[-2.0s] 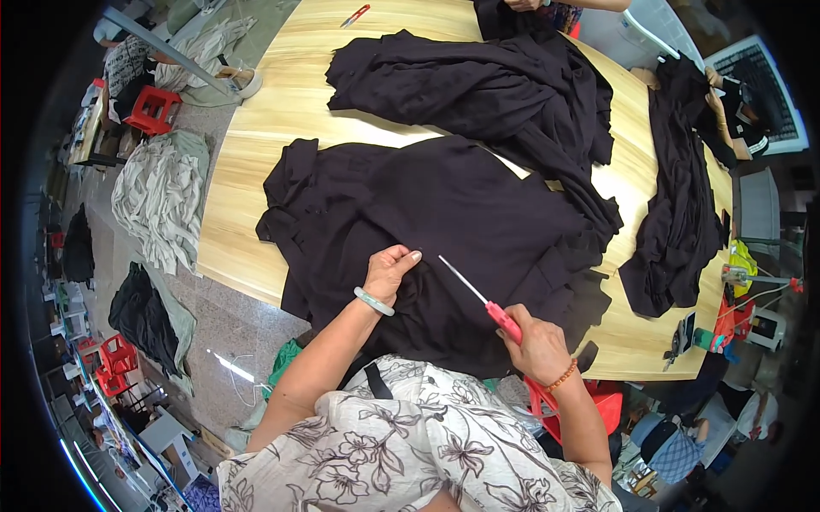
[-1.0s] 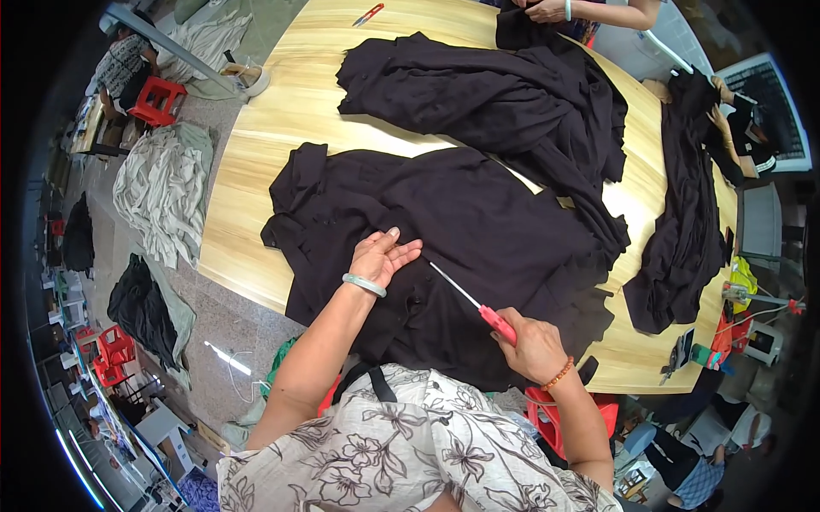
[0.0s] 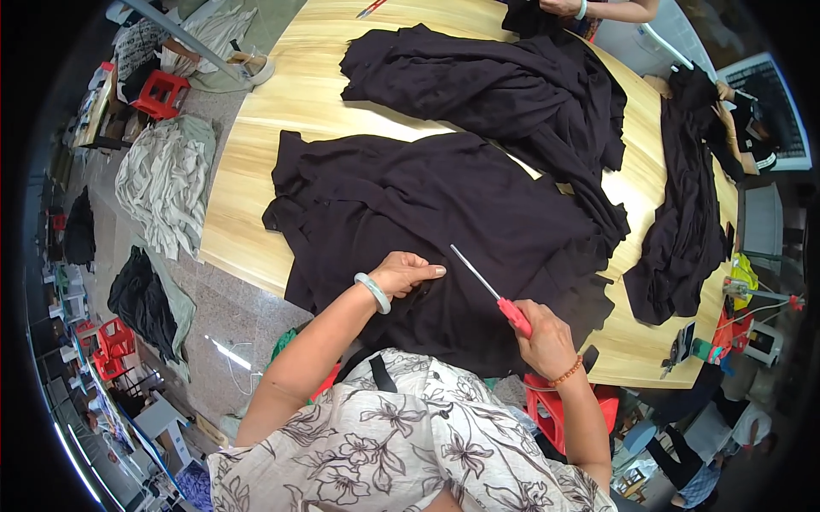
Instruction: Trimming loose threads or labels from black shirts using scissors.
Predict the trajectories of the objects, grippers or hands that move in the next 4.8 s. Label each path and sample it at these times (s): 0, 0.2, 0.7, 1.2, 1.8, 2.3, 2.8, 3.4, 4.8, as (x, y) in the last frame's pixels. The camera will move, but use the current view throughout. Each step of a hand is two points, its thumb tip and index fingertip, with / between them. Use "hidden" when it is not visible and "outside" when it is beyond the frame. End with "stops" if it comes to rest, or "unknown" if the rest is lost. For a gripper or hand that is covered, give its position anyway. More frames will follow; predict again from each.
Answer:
red-handled scissors: (504, 303) (507, 308) (510, 315) (488, 323) (481, 331) (456, 336) (632, 377) (640, 398) (576, 259)
black shirt: (436, 239) (437, 239) (439, 237) (439, 238) (438, 241) (446, 237) (451, 239) (449, 241) (526, 103)
left hand: (441, 270)/(429, 272) (444, 265)/(438, 265) (438, 265)/(432, 262) (426, 268)/(421, 263) (393, 298)/(387, 295) (387, 292)/(379, 291) (382, 274)/(377, 272) (381, 258)/(378, 253) (365, 160)/(365, 142)
right hand: (518, 323)/(517, 308) (523, 329)/(522, 314) (525, 336)/(526, 322) (507, 346)/(511, 327) (503, 349)/(500, 332) (480, 355)/(483, 339) (617, 368)/(620, 353) (625, 378)/(624, 370) (563, 278)/(569, 283)

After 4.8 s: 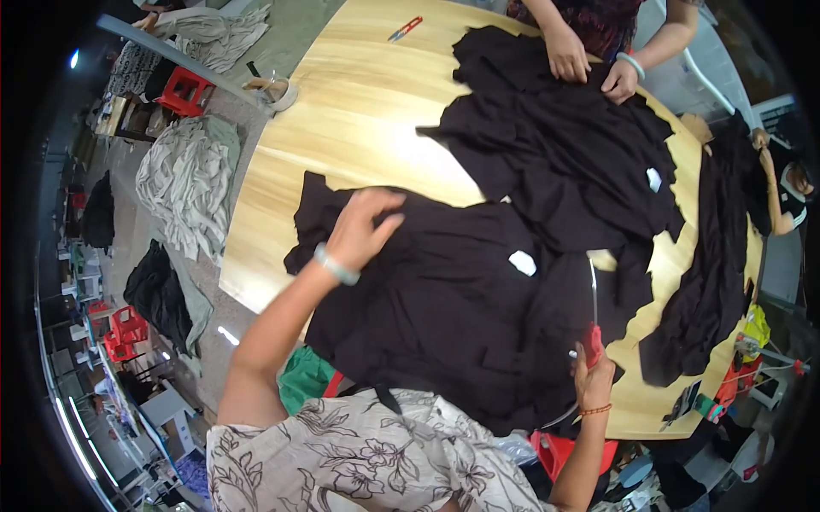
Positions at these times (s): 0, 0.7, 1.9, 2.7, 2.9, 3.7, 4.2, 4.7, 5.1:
red-handled scissors: (594, 330) (530, 279) (550, 329) (614, 288) (587, 306) (539, 388) (485, 379) (493, 380) (477, 323)
black shirt: (442, 305) (442, 305) (442, 305) (468, 323) (462, 310) (463, 311) (462, 305) (467, 301) (467, 299)
left hand: (394, 218)/(395, 198) (349, 293)/(347, 273) (357, 308)/(347, 284) (398, 243)/(387, 223) (412, 286)/(403, 260) (443, 310)/(440, 306) (445, 307)/(437, 309) (431, 265)/(433, 267) (428, 260)/(427, 268)
right hand: (579, 348)/(583, 352) (530, 320)/(547, 308) (528, 370)/(541, 352) (586, 332)/(603, 320) (551, 350)/(575, 337) (541, 409)/(549, 401) (491, 403)/(503, 392) (502, 401)/(508, 388) (488, 358)/(497, 348)

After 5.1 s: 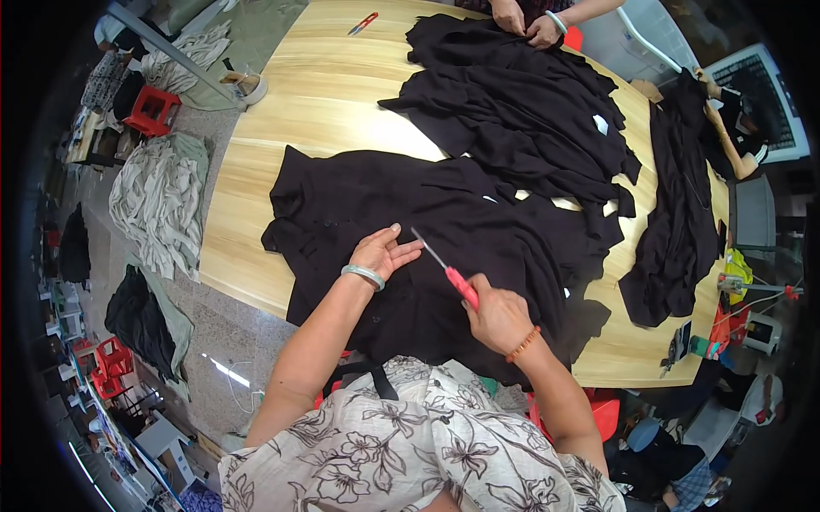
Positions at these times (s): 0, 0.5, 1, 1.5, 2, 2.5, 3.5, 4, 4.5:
red-handled scissors: (451, 273) (477, 303) (487, 334) (472, 344) (469, 351) (464, 354) (436, 362) (445, 365) (462, 359)
left hand: (396, 224)/(395, 232) (393, 289)/(390, 279) (408, 304)/(398, 296) (401, 302)/(399, 296) (390, 313)/(386, 308) (361, 329)/(355, 320) (368, 325)/(364, 317) (369, 322)/(366, 316) (375, 316)/(370, 309)
right hand: (469, 305)/(475, 294) (489, 326)/(490, 307) (505, 354)/(499, 334) (491, 368)/(491, 350) (491, 369)/(487, 352) (491, 370)/(478, 351) (462, 377)/(459, 359) (473, 383)/(464, 364) (479, 379)/(471, 356)

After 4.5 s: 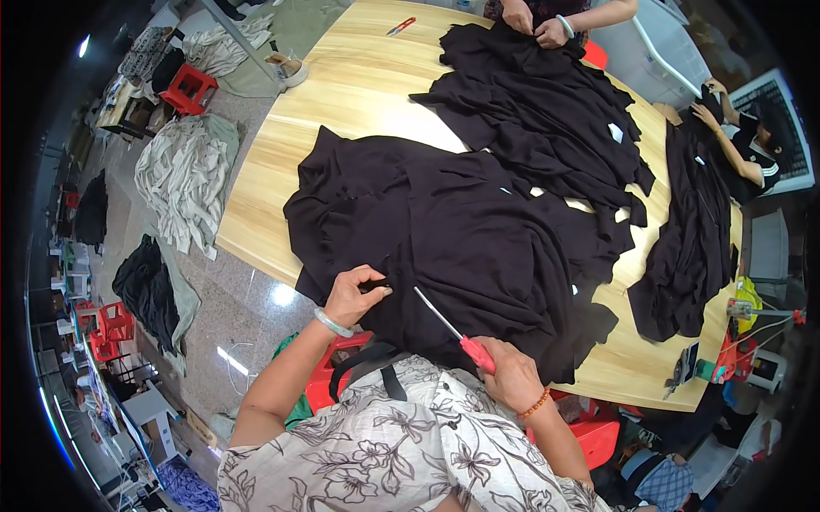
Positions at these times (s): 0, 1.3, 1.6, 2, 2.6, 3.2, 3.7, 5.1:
red-handled scissors: (466, 343) hidden (605, 237) (547, 260) (497, 275) (592, 224) (503, 289) (548, 200)
black shirt: (442, 253) (505, 222) (527, 118) (537, 100) stops
black shirt: hidden hidden (466, 199) (466, 199) (450, 241) (444, 238) (436, 242) (457, 241)
left hand: (385, 291)/(381, 285) (392, 75)/(392, 87) (401, 32)/(397, 25) (257, 200)/(252, 148) (342, 229)/(349, 219) (367, 166)/(360, 138) (387, 234)/(373, 207) (379, 259)/(372, 254)
right hand: (482, 366)/(476, 341) (581, 315)/(592, 287) (618, 263)/(618, 246) (536, 281)/(546, 289) (490, 308)/(508, 301) (564, 266)/(582, 254) (499, 321)/(507, 306) (525, 228)/(550, 224)

